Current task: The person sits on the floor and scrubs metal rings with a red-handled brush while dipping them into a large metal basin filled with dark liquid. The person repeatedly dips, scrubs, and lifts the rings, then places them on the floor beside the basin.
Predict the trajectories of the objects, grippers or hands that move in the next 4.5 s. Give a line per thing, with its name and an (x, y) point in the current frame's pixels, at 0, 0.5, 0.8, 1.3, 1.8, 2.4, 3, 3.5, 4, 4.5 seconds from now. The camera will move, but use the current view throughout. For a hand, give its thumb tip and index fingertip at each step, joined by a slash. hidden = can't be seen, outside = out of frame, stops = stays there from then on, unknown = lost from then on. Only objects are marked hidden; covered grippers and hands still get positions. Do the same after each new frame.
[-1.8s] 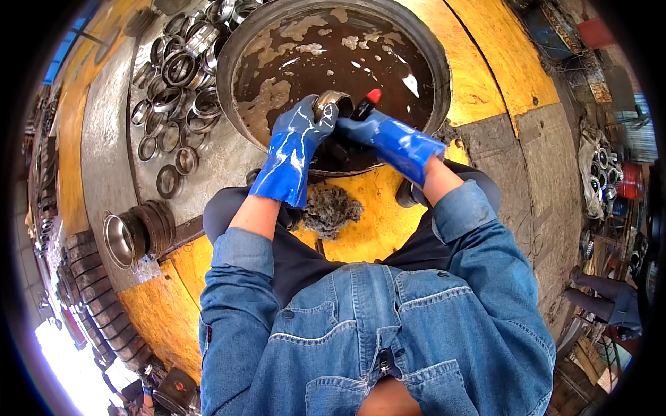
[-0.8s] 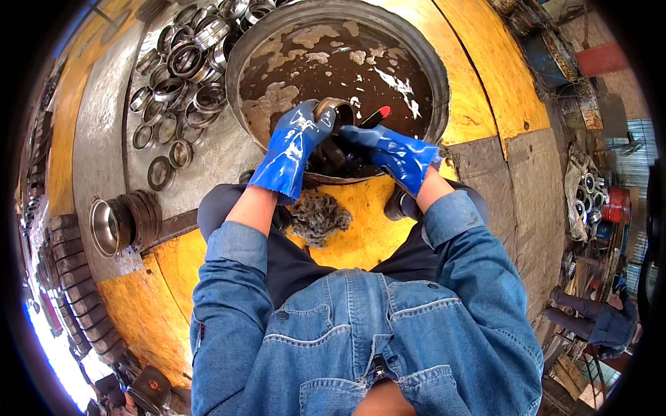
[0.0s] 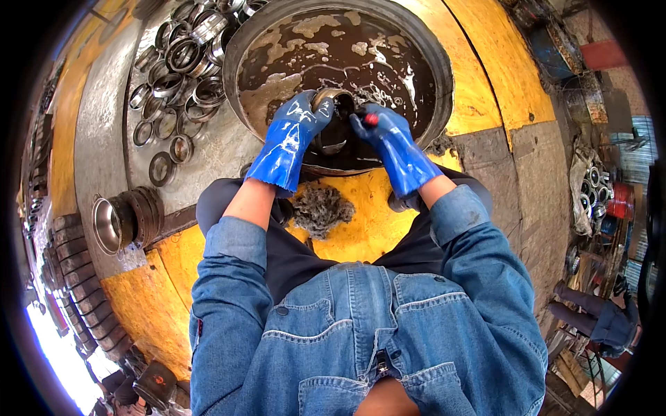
red-tipped black brush: (364, 121) (382, 113) (402, 93) (398, 89) (384, 93) (374, 84) (337, 106) (369, 102) (354, 92) (356, 90)
shiny metal ring: (333, 116) (336, 113) (334, 117) (327, 116) (347, 111) (308, 119) (296, 130) (320, 116) (301, 128) (301, 129)
left hand: (333, 103)/(318, 96) (337, 116)/(318, 99) (331, 132)/(321, 106) (323, 130)/(315, 103) (344, 119)/(342, 98) (313, 133)/(299, 116) (312, 139)/(294, 117) (317, 132)/(298, 113) stops
right hand: (355, 116)/(360, 114) (369, 116)/(372, 119) (389, 91)/(391, 96) (385, 85)/(384, 91) (378, 87)/(375, 100) (363, 84)/(360, 89) (325, 104)/(326, 98) (369, 104)/(374, 108) (349, 84)/(353, 99) (351, 81)/(351, 96)

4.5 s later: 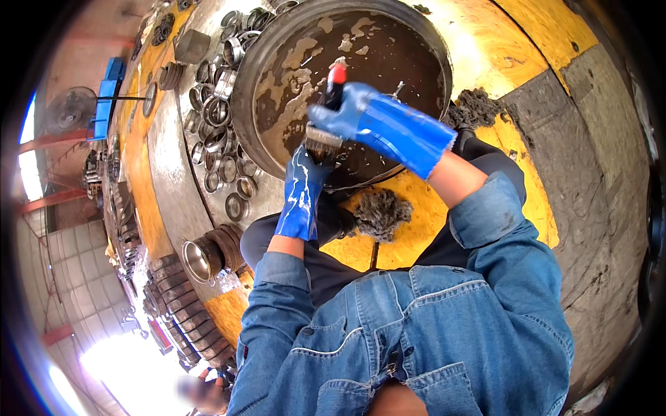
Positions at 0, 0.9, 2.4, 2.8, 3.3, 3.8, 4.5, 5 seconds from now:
red-tipped black brush: (329, 110) (371, 72) (376, 91) (338, 99) (387, 113) (358, 122) (363, 144) (356, 127)
shiny metal ring: (322, 152) (327, 137) (338, 126) (316, 147) (337, 139) stops
left hand: (334, 155)/(317, 138) (328, 155)/(311, 141) (341, 134)/(330, 113) (330, 152)/(308, 138) (332, 143)/(317, 135) (323, 124)/(315, 121) (327, 123)/(321, 124) (325, 125)/(318, 126)
right hand: (312, 108)/(332, 115) (356, 70)/(371, 91) (370, 90)/(379, 92) (323, 97)/(341, 109) (381, 122)/(391, 119) (351, 131)/(364, 126) (361, 150)/(362, 135) (355, 133)/(363, 125)

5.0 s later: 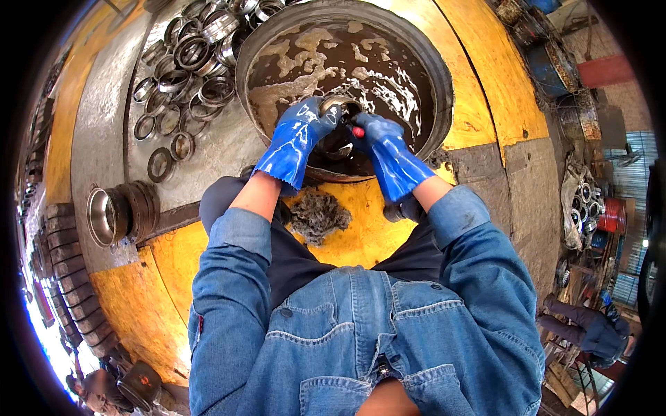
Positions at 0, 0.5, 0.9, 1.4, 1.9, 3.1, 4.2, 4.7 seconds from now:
red-tipped black brush: (353, 126) (373, 120) (358, 135) (388, 112) (379, 118) (379, 104) (363, 103) (357, 100)
shiny metal ring: (336, 125) (342, 127) (342, 126) (339, 125) (333, 137) (325, 133) (318, 128) (316, 127)
left hand: (337, 110)/(321, 108) (340, 108)/(325, 104) (348, 119)/(330, 108) (330, 128)/(331, 113) (325, 127)/(344, 103) (339, 50)/(323, 56) (310, 128)/(306, 114) (305, 128)/(302, 113)
right hand: (351, 130)/(358, 127) (366, 100)/(361, 112) (356, 139)/(362, 132) (383, 110)/(386, 113) (373, 124)/(377, 129) (374, 103)/(374, 111) (360, 95)/(351, 100) (349, 92)/(342, 100)

